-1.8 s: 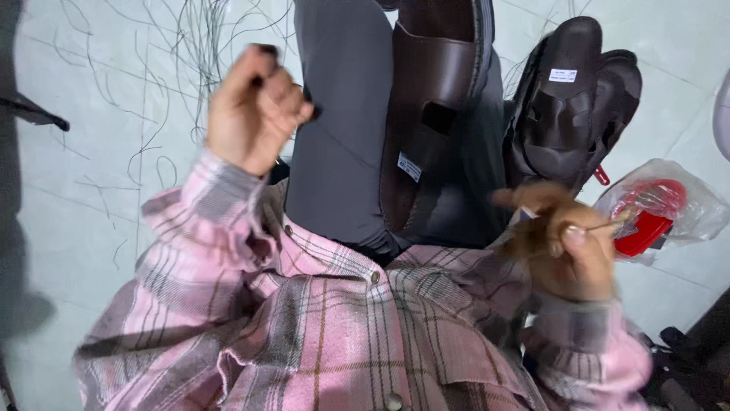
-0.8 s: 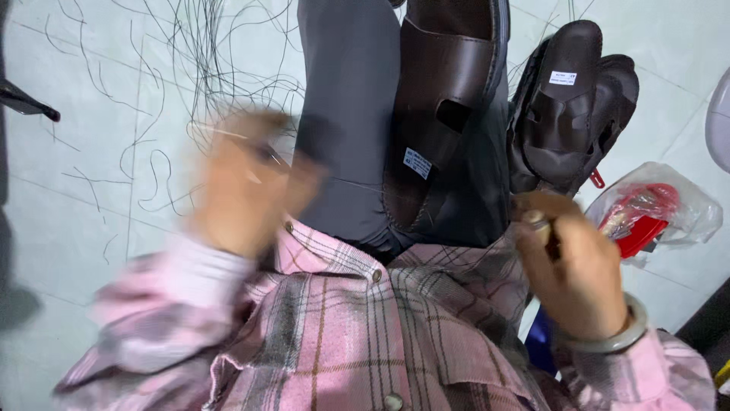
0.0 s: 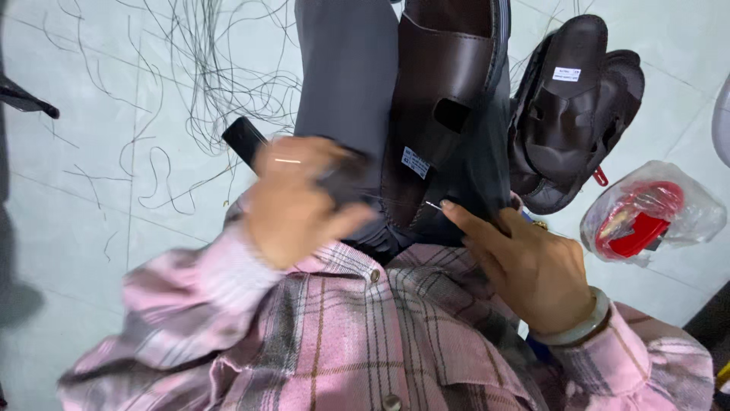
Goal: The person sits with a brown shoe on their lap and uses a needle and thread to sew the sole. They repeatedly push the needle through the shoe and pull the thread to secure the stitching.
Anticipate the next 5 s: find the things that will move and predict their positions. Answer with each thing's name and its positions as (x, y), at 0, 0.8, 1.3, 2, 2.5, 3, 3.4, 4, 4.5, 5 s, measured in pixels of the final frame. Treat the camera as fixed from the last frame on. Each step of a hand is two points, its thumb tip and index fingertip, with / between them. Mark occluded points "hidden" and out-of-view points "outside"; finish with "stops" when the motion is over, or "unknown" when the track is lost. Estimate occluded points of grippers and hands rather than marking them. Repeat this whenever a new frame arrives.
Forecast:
wooden-handled stitching awl: (473, 225) (473, 225) (462, 220) (464, 218) (471, 215) (466, 218) (465, 218) (464, 218) (525, 246) (525, 221)
black sewing thread: (394, 200) (377, 189) (366, 181) (406, 189) (412, 194) (424, 205) (420, 198) (412, 190) (470, 221) (384, 174)
left hand: (366, 201)/(345, 179) (413, 251)/(392, 244) (311, 155)/(305, 129) (404, 183)/(396, 177) (387, 177)/(381, 160) (414, 216)/(393, 211) (423, 209)/(389, 214) (407, 194)/(403, 187) (433, 214)/(425, 194) (365, 164)/(326, 155)
right hand: (472, 239)/(454, 205) (450, 223)/(462, 215) (444, 225)/(450, 178) (447, 221)/(453, 177) (452, 222)/(457, 174) (446, 222)/(454, 176) (446, 221)/(453, 175) (445, 224)/(453, 176) (519, 265)/(506, 209) (494, 254)/(502, 241)

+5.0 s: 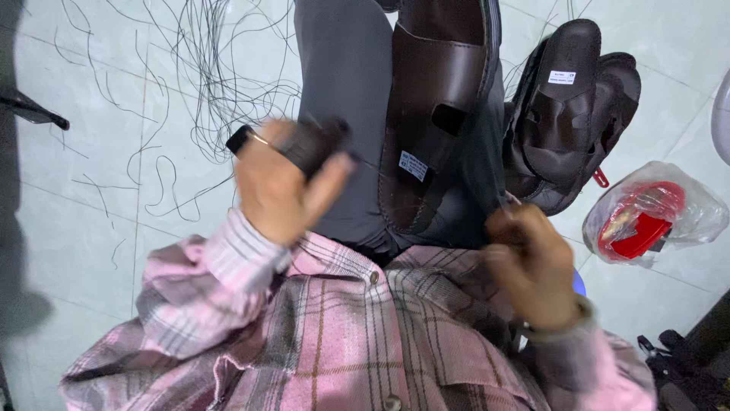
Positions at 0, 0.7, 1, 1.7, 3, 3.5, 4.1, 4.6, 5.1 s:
brown leather sandal: (439, 103) (439, 103) (439, 103) (439, 103) (445, 103) (443, 117) (447, 122) (429, 123) (431, 125)
wooden-handled stitching awl: (516, 217) (472, 263) (690, 206) (483, 256) (470, 215) (459, 225) (462, 230) (472, 239) (547, 275)
black sewing thread: (376, 174) (360, 155) (442, 200) (347, 145) (307, 147) (304, 168) (402, 205) (344, 172) (472, 231)
left hand: (358, 164)/(320, 157) (437, 250)/(430, 238) (381, 199)/(338, 211) (273, 46)/(269, 84) (425, 228)/(409, 171) (409, 237)/(397, 217) (401, 232)/(393, 197) (422, 228)/(399, 199) (419, 231)/(383, 217)
right hand: (486, 250)/(493, 237) (464, 243)/(434, 221) (652, 189)/(676, 170) (508, 212)/(512, 242) (485, 226)/(449, 193) (462, 216)/(451, 225) (453, 236)/(446, 195) (467, 247)/(452, 200) (544, 291)/(522, 233)

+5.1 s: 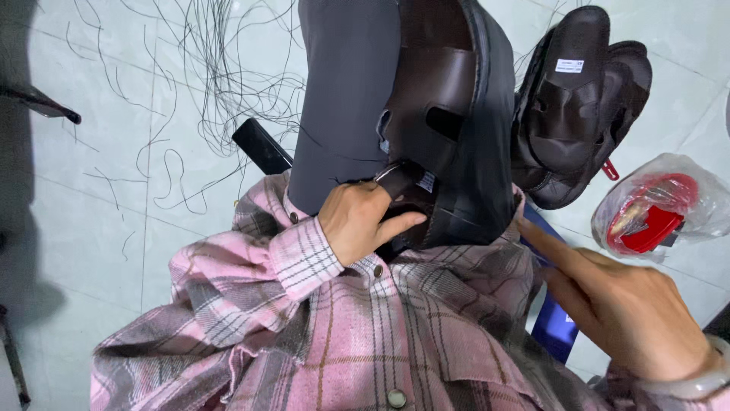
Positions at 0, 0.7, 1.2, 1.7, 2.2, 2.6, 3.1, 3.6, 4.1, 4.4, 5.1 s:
brown leather sandal: (431, 112) (427, 112) (427, 111) (425, 108) (423, 106) (416, 92) (416, 92) (422, 101) (429, 109) (424, 115) (428, 108)
wooden-handled stitching awl: (550, 263) (526, 284) (482, 248) (471, 285) (562, 223) (488, 242) (564, 201) (472, 217) (464, 212) (460, 224) (475, 220)
black sewing thread: (473, 219) (452, 244) (424, 211) (340, 175) (457, 193) (331, 136) (468, 197) (305, 150) (315, 162) (307, 165) (422, 202)
left hand: (419, 219)/(383, 206) (413, 202)/(370, 216) (396, 209)/(371, 211) (429, 290)/(424, 284) (366, 184)/(363, 176) (267, 62)/(269, 91) (388, 208)/(393, 194) (410, 228)/(381, 183) (422, 228)/(412, 170) (406, 223)/(393, 193) (411, 231)/(398, 210)
right hand: (547, 279)/(525, 220) (524, 295)/(511, 273) (453, 222)/(454, 230) (469, 252)/(427, 233) (538, 213)/(537, 183) (523, 203)/(510, 232) (520, 199)/(522, 199) (474, 236)/(449, 197) (460, 227)/(442, 199) (444, 238)/(447, 200) (475, 237)/(453, 184)

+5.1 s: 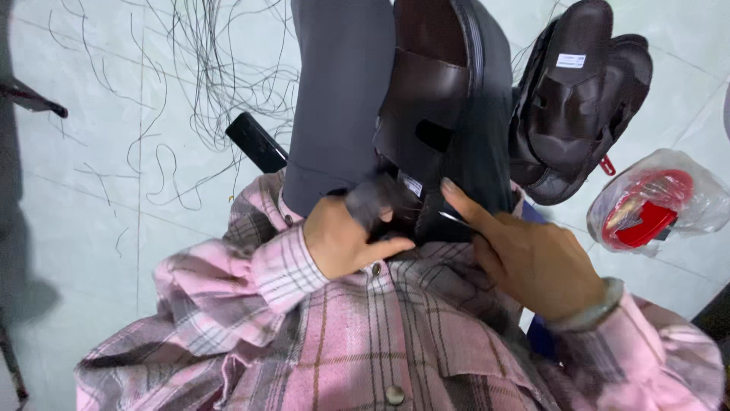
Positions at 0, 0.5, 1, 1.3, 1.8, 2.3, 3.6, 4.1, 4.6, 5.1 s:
brown leather sandal: (427, 119) (419, 124) (422, 125) (424, 122) (424, 122) (419, 116) (418, 119) (427, 120) (437, 147) (421, 153)
wooden-handled stitching awl: (473, 228) (508, 288) (482, 239) (468, 263) (471, 285) (507, 238) (466, 224) (459, 216) (460, 237) (455, 236)
black sewing thread: (420, 211) (451, 255) (415, 222) (423, 225) (349, 160) (433, 202) (387, 201) (304, 172) (317, 198) (398, 226)
left hand: (409, 241)/(396, 220) (386, 204)/(399, 196) (379, 203)/(349, 213) (407, 222)/(404, 218) (433, 263)/(430, 251) (365, 203)/(365, 195) (353, 193)/(344, 173) (426, 237)/(388, 192) (394, 290)/(390, 277) (377, 216)/(376, 196)
right hand: (473, 245)/(451, 193) (508, 297)/(493, 300) (439, 224)/(439, 229) (460, 216)/(449, 224) (464, 261)/(437, 226) (495, 228)/(487, 191) (469, 242)/(446, 201) (452, 225)/(446, 202) (445, 248)/(449, 226) (438, 246)/(456, 200)

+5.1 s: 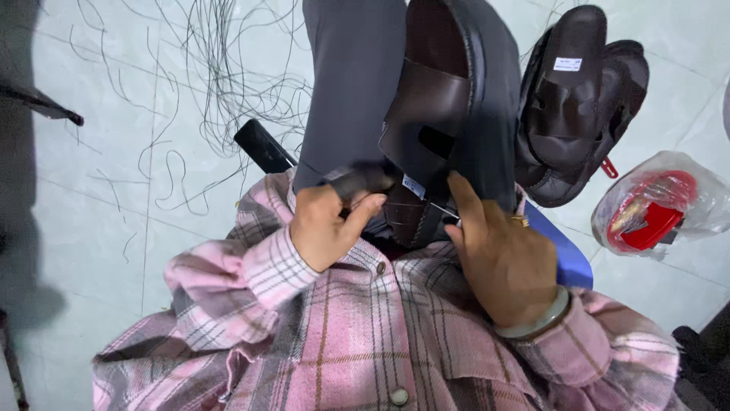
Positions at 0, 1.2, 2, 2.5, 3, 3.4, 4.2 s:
wooden-handled stitching awl: (459, 217) (455, 220) (552, 254) (504, 232) (491, 234) (471, 238) hidden
black sewing thread: (401, 205) (393, 205) (469, 218) (379, 182) (427, 224) (419, 230) (419, 200)
left hand: (380, 195)/(380, 176) (371, 211)/(375, 192) (415, 207)/(416, 187) (345, 168)/(315, 162) (403, 232)/(391, 233) (394, 233)/(402, 221) (388, 202)/(379, 201)
right hand: (441, 228)/(459, 182) (439, 228)/(440, 184) (545, 269)/(515, 207) (465, 257)/(484, 222) (441, 261)/(457, 209) (439, 232)/(441, 228) (526, 218)/(528, 189)

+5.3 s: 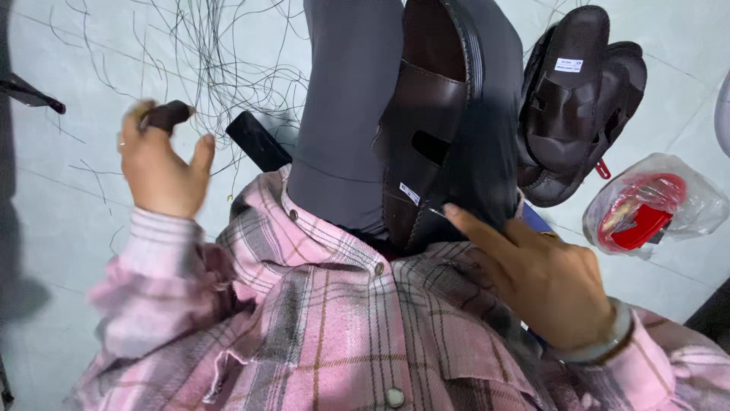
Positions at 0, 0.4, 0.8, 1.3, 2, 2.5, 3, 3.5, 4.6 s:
brown leather sandal: (424, 130) (429, 128) (429, 129) (430, 130) (432, 129) (427, 133) (429, 132) (428, 129) (428, 113)
wooden-handled stitching awl: (473, 234) (472, 225) (460, 223) (454, 219) (461, 216) (473, 233) (487, 252) hidden (541, 230)
black sewing thread: (325, 177) (304, 163) (304, 169) (308, 171) (417, 212) (476, 226) (441, 225) (448, 209) (458, 200)
left hand: (213, 133)/(200, 115) (420, 240)/(397, 186) (415, 227)/(395, 198) (415, 216)/(397, 214) (410, 216)/(406, 170) (421, 205)/(418, 189) (389, 214)/(355, 222) (410, 252)/(398, 243) (428, 234)/(389, 225)
right hand: (479, 250)/(460, 207) (484, 254)/(453, 204) (448, 227)/(451, 214) (447, 218)/(458, 192) (447, 223)/(454, 172) (561, 303)/(546, 255) (444, 248)/(468, 223) (512, 247)/(507, 201) (498, 211)/(502, 217)

